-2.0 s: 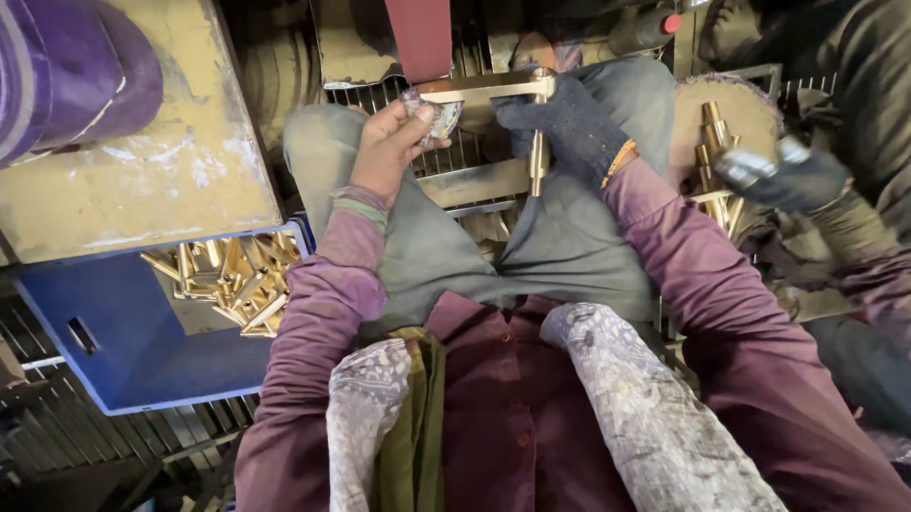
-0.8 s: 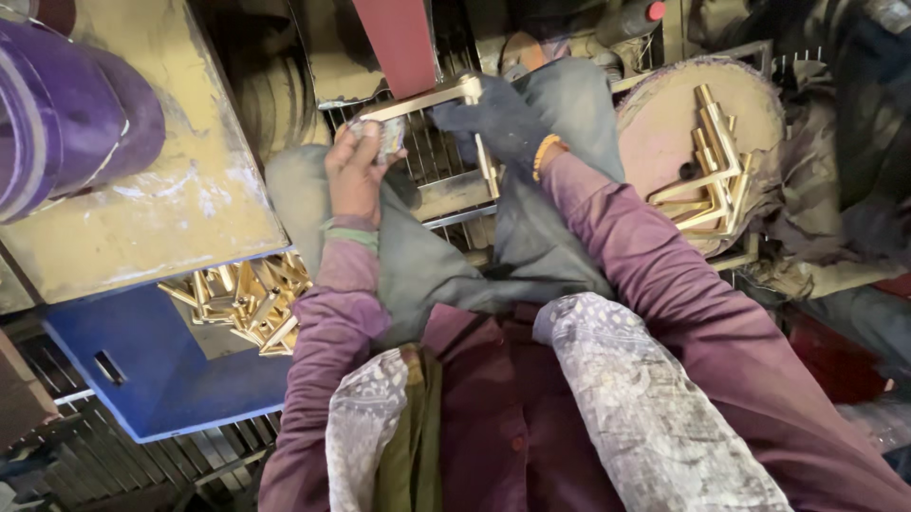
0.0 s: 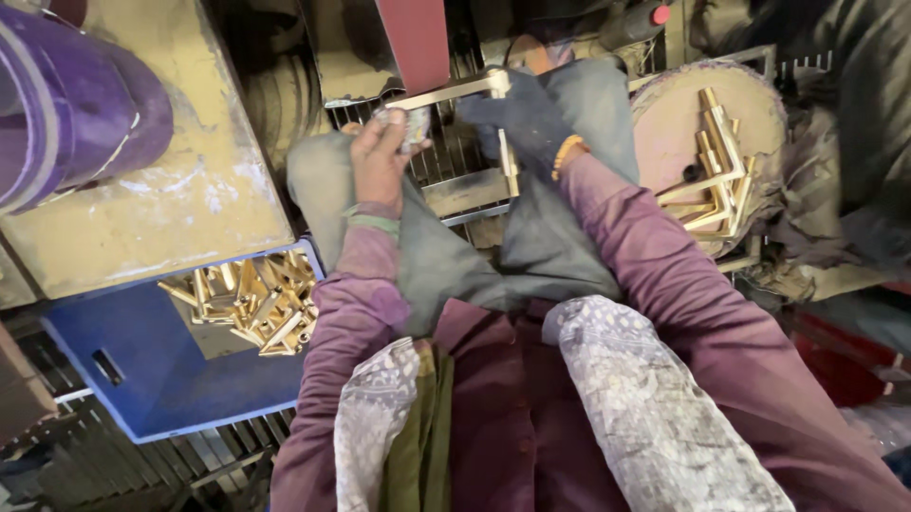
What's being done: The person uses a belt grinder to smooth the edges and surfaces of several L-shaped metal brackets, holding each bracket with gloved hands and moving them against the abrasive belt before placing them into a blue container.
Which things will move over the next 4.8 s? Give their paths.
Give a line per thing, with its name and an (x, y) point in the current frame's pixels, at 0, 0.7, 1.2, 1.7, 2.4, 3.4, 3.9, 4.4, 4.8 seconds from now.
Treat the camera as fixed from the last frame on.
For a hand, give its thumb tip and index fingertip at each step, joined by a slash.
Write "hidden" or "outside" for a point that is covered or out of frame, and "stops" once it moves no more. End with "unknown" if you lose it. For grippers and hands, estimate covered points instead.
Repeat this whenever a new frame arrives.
L-shaped brass bracket: (464, 90) (489, 83) (478, 85) (450, 89) (468, 84) (460, 89) (469, 72) (491, 75) (486, 80)
small folded cloth pad: (413, 125) (435, 116) (424, 124) (398, 127) (417, 122) (407, 124) (416, 110) (431, 113) (431, 114)
left hand: (395, 116)/(408, 107) (418, 106)/(432, 100) (405, 112)/(415, 106) (381, 120)/(389, 111) (399, 114)/(408, 110) (388, 114)/(394, 105) (396, 102)/(405, 97) (413, 102)/(422, 95) (415, 103)/(422, 94)
right hand: (462, 108)/(469, 106) (483, 101)/(492, 99) (475, 103)/(483, 104) (452, 107)/(454, 107) (469, 102)/(477, 101) (462, 102)/(466, 101) (465, 85)/(470, 82) (488, 90)/(498, 93) (486, 95)/(491, 98)

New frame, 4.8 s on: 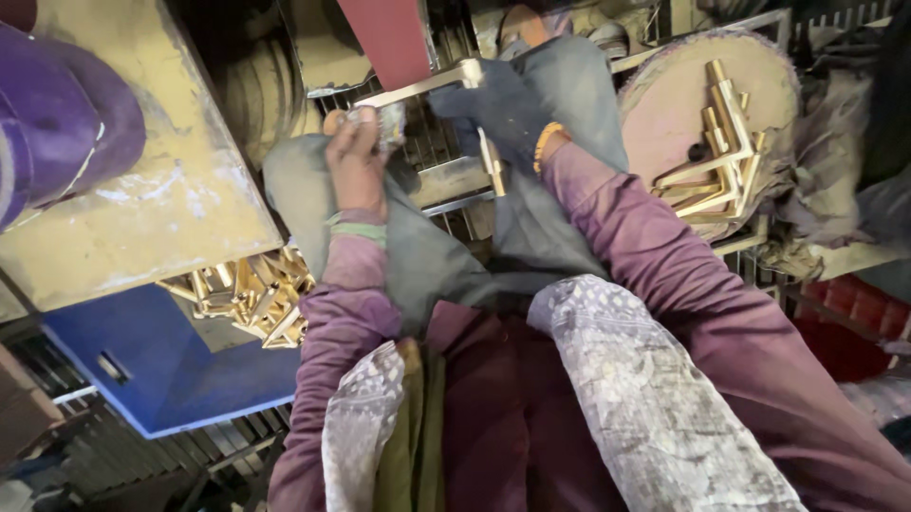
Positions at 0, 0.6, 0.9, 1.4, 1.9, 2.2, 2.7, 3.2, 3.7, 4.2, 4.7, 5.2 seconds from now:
L-shaped brass bracket: (436, 82) (444, 249) (442, 278) (481, 289) (486, 296) (486, 294) (465, 199) (443, 96) (430, 82) (426, 80) (410, 86) (399, 87)
small folded cloth pad: (386, 124) (388, 185) (374, 219) (366, 273) (368, 288) (372, 293) (368, 231) (386, 133) (381, 128) (378, 125) (364, 133) (354, 132)
left hand: (367, 114)/(374, 104) (387, 197)/(407, 167) (378, 240)/(399, 200) (386, 300)/(386, 248) (392, 313)/(390, 262) (397, 321)/(393, 268) (390, 252)/(389, 212) (370, 124)/(386, 113) (362, 116)/(377, 112) (358, 118)/(374, 116) (341, 122)/(354, 114) (330, 127)/(343, 120)
right hand: (435, 100)/(441, 102) (434, 316)/(431, 286) (451, 328)/(446, 292) (488, 324)/(487, 277) (490, 318)/(488, 279) (501, 311)/(497, 270) (486, 215)/(483, 185) (439, 112)/(449, 107) (426, 98)/(439, 92) (422, 93)/(435, 91) (409, 100)/(420, 97) (400, 101)/(410, 96)

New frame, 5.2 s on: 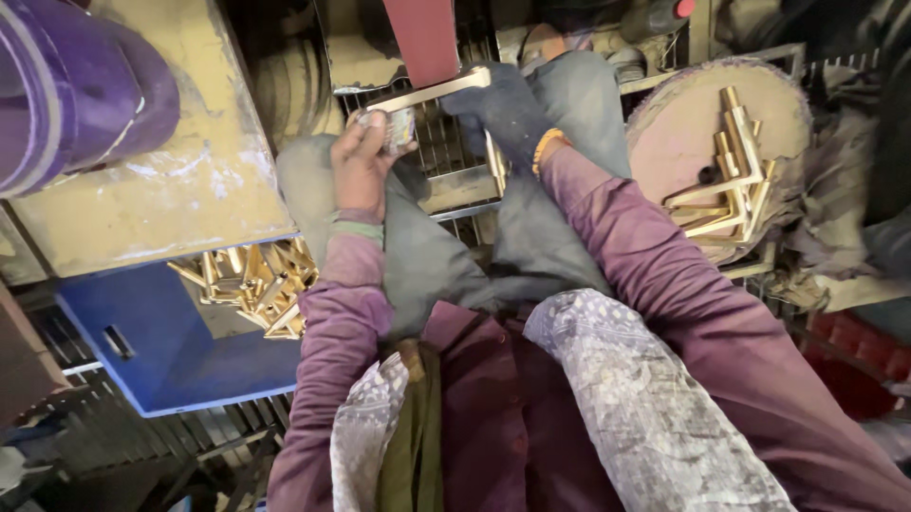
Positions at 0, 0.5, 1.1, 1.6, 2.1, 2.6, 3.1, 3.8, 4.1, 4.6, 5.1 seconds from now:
L-shaped brass bracket: (446, 88) (469, 77) (497, 81) (484, 79) (444, 86) (488, 224) (489, 281) (523, 262) (521, 264) (482, 301) (476, 270)
small folded cloth pad: (397, 128) (418, 117) (443, 117) (433, 119) (397, 128) (441, 158) (429, 218) (450, 237) (445, 243) (436, 236) (403, 211)
left hand: (375, 120)/(387, 115) (395, 106)/(410, 102) (421, 104)/(436, 100) (414, 105)/(428, 99) (377, 119)/(389, 112) (436, 166)/(459, 149) (429, 234)/(444, 201) (438, 248)/(447, 219) (437, 251)/(447, 226) (416, 263)/(439, 231) (393, 220)/(416, 195)
right hand: (446, 101)/(456, 97) (467, 91)/(479, 89) (494, 96)/(506, 95) (482, 91)/(493, 93) (443, 98)/(454, 99) (463, 307)/(466, 279) (484, 338)/(488, 303) (502, 331)/(511, 290) (497, 336)/(504, 291) (490, 339)/(479, 307) (529, 269)/(525, 244)

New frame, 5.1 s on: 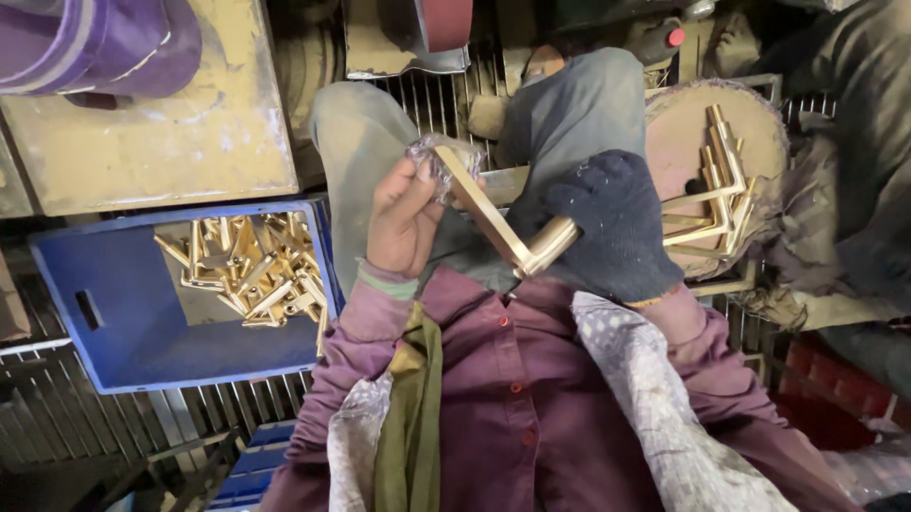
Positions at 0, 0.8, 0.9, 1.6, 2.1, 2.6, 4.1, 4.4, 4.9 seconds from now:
L-shaped brass bracket: (498, 228) (479, 109) (477, 104) (470, 93) (456, 88) (454, 88) (536, 219) (516, 226) (505, 182)
small folded cloth pad: (434, 164) (430, 105) (428, 103) (425, 105) (416, 105) (415, 108) (436, 195) (410, 209) (438, 157)
left hand: (424, 170)/(447, 150) (425, 89)/(436, 83) (421, 88)/(430, 82) (414, 88)/(425, 86) (406, 88)/(417, 87) (406, 88)/(414, 89) (452, 213)/(454, 175) (430, 227)/(427, 187) (424, 155)/(445, 138)
right hand: (548, 232)/(548, 204) (496, 104)/(508, 84) (496, 99)/(513, 79) (491, 84)/(501, 64) (483, 82)/(490, 63) (485, 78)/(489, 65) (566, 154)/(555, 145) (546, 146)/(529, 138) (528, 164)/(525, 133)

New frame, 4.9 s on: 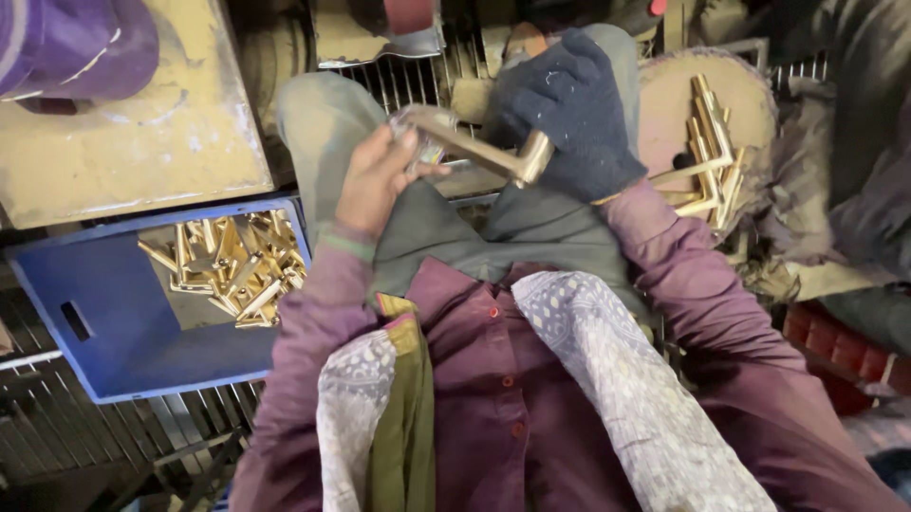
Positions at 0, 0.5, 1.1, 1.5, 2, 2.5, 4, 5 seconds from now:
L-shaped brass bracket: (495, 156) (448, 64) (430, 58) (419, 61) (440, 54) (448, 171) (453, 214) (227, 319)
small folded cloth pad: (423, 135) (402, 81) (393, 84) (388, 89) (405, 73) (406, 95) (351, 223) hidden
left hand: (408, 135)/(429, 115) (393, 61)/(407, 58) (381, 67)/(390, 64) (376, 69)/(385, 68) (394, 54)/(403, 51) (398, 98)/(416, 79) (376, 223)/(375, 196) (208, 338)/(212, 342)
right hand: (518, 136)/(512, 103) (485, 52)/(472, 37) (459, 52)/(454, 34) (447, 53)/(452, 45) (476, 55)/(466, 31) (495, 201)/(488, 176) (470, 227)/(462, 179) (395, 225)/(395, 198)

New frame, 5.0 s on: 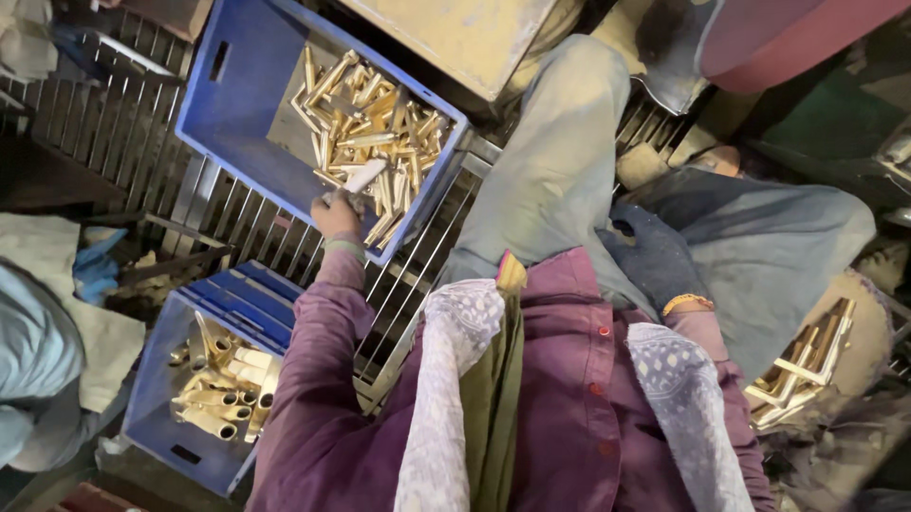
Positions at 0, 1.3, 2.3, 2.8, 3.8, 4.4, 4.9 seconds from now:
L-shaped brass bracket: hidden hidden (835, 418) outside (734, 282) (783, 196) (776, 136)
small folded cloth pad: hidden (663, 228) (681, 234) (777, 332) (674, 242) (731, 163) (726, 116)
left hand: (338, 180)/(336, 185) (683, 219)/(678, 219) (698, 225)/(690, 226) (789, 331)/(794, 321) (695, 242)/(700, 229) (739, 179)/(744, 156) (751, 129)/(736, 105)
right hand: (600, 232)/(613, 211) (781, 388)/(804, 398) (804, 424)/(810, 432) outside (732, 303)/(772, 273) (769, 223)/(751, 203) (737, 174)/(752, 145)

